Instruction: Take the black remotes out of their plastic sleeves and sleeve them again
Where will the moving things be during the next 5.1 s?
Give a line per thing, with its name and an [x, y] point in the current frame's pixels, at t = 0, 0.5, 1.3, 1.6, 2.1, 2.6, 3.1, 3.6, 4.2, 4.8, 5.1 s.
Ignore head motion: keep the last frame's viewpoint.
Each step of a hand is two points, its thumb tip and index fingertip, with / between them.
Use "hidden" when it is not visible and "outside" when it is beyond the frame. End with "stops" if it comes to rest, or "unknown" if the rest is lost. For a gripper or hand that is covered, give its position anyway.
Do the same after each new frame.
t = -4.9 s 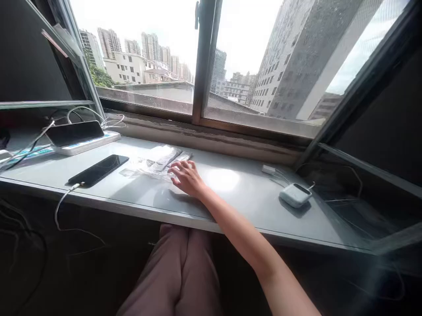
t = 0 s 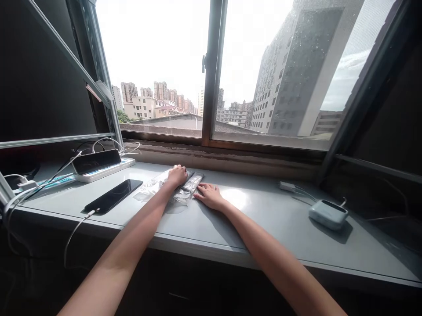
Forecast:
black remote control: [190, 187] [191, 190] [193, 191] [204, 182] [205, 179] [189, 155] [188, 157] [189, 160] [195, 168] stops
clear plastic sleeve: [188, 190] [190, 193] [192, 193] [204, 182] [206, 178] [193, 158] [194, 159] [194, 162] [196, 168] [197, 169] [193, 170]
left hand: [187, 173]/[187, 173] [195, 175]/[194, 176] [198, 177]/[197, 181] [208, 175]/[209, 174] [209, 173]/[207, 177] [196, 158]/[196, 162] [196, 159]/[195, 161] [198, 163]/[197, 163] [196, 163]/[200, 165] [195, 162]/[201, 165] [190, 162]/[195, 163]
right hand: [195, 195]/[196, 189] [202, 189]/[201, 185] [203, 181]/[201, 189] [210, 178]/[207, 180] [218, 171]/[216, 168] [215, 168]/[212, 169] [217, 167]/[212, 165] [216, 171]/[207, 168] [211, 173]/[206, 173] [210, 176]/[204, 177] [206, 179]/[200, 180]

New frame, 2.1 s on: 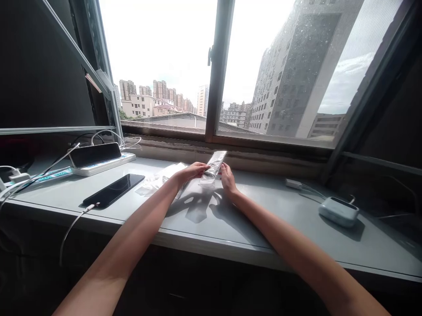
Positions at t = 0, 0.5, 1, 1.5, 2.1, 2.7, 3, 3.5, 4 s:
black remote control: [210, 172] [194, 147] [192, 148] [194, 151] [200, 161] [201, 162] [198, 164] [194, 166] [198, 169]
clear plastic sleeve: [212, 171] [198, 150] [199, 151] [199, 153] [201, 161] [202, 162] [197, 163] [193, 165] [191, 166]
left hand: [214, 167]/[211, 171] [200, 151]/[199, 156] [199, 152]/[198, 155] [202, 156]/[201, 156] [199, 157]/[203, 159] [198, 156]/[205, 159] [192, 156]/[198, 157] [183, 157]/[188, 158] [177, 154]/[185, 154]
right hand: [223, 165]/[219, 162] [220, 162]/[216, 162] [222, 160]/[216, 159] [221, 164]/[212, 161] [216, 167]/[210, 167] [214, 170]/[209, 170] [211, 173]/[204, 173] [207, 177]/[201, 177] [214, 177]/[208, 176]

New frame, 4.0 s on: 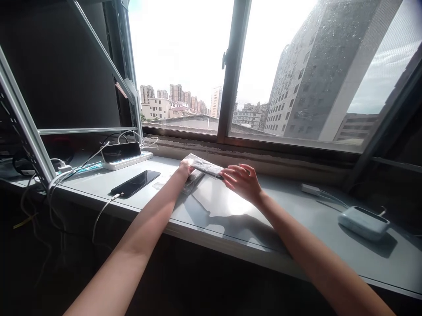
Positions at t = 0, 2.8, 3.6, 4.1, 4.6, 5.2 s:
black remote control: [208, 168] [233, 173] [231, 185] stops
clear plastic sleeve: [202, 165] [207, 182] [217, 185] [217, 188] [217, 191] [214, 185]
left hand: [189, 153]/[197, 154] [214, 172]/[215, 164] [225, 182]/[228, 176] [225, 183]/[225, 177] [225, 182]/[227, 179] [205, 169]/[208, 169]
right hand: [224, 176]/[218, 175] [228, 174]/[229, 172] [228, 180]/[229, 176] [224, 181]/[223, 177] stops

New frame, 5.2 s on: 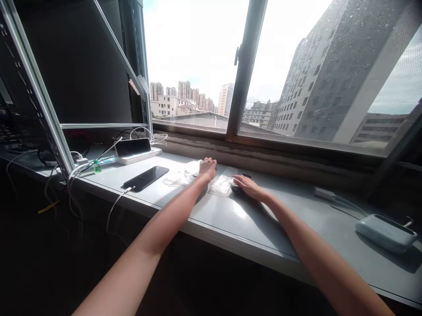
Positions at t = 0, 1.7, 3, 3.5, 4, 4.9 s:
black remote control: hidden [220, 164] [222, 161] [226, 161] [280, 161] [261, 190]
clear plastic sleeve: [200, 172] [220, 165] [221, 160] [197, 160] [205, 166] [204, 183]
left hand: [213, 167]/[216, 167] [212, 156]/[216, 160] [217, 157]/[220, 160] [194, 158]/[196, 154] [212, 155]/[201, 147] [215, 169]/[212, 165]
right hand: [234, 179]/[231, 177] [235, 169]/[229, 166] [233, 175]/[225, 174] [247, 161]/[241, 154] [291, 150]/[292, 150] [259, 183]/[259, 184]

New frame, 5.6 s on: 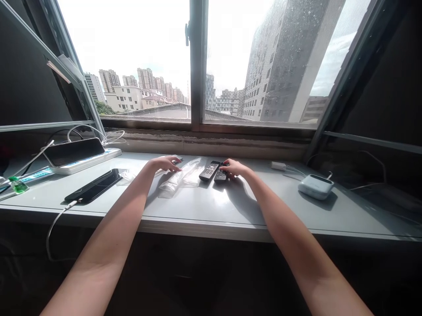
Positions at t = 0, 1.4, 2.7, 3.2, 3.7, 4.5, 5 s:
clear plastic sleeve: [193, 174] [193, 174] [193, 174] [194, 174] [193, 173] [182, 170] [184, 170]
clear plastic sleeve: [172, 181] [198, 172] [197, 171] [198, 171] [197, 170] [185, 168] [186, 167]
left hand: [182, 170]/[182, 164] [201, 163]/[196, 159] [188, 165]/[188, 168] [198, 166]/[188, 154] [194, 171]/[192, 162] [181, 169]/[183, 161] [181, 168]/[182, 162]
right hand: [219, 169]/[223, 165] [210, 171]/[209, 167] [210, 171]/[208, 168] [210, 171]/[209, 168] [210, 171]/[209, 163] [206, 167]/[205, 163] [206, 168]/[209, 164]

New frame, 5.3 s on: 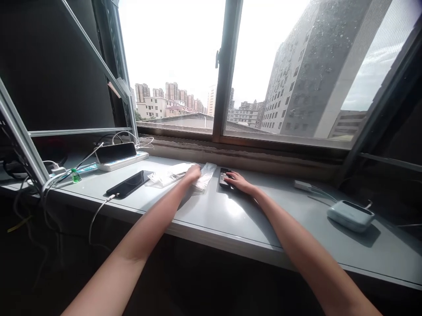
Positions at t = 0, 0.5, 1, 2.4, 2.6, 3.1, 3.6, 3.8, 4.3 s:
black remote control: hidden hidden hidden [190, 162] [197, 158] [201, 166] [209, 166] [213, 165] [213, 164]
clear plastic sleeve: [181, 171] [181, 171] [181, 171] [191, 162] [200, 159] [205, 167] [211, 166] [214, 165] [214, 164]
left hand: [198, 174]/[201, 173] [198, 176]/[202, 174] [195, 175]/[200, 171] [196, 155]/[191, 158] [203, 150]/[200, 153] [206, 158]/[207, 162] [209, 161]/[215, 163] stops
right hand: [224, 178]/[225, 174] [229, 170]/[228, 171] [231, 171]/[228, 172] [227, 173]/[225, 167] [222, 169]/[217, 164] [217, 173]/[215, 175] [222, 170]/[219, 173] [224, 168]/[222, 173] [222, 171]/[219, 173]

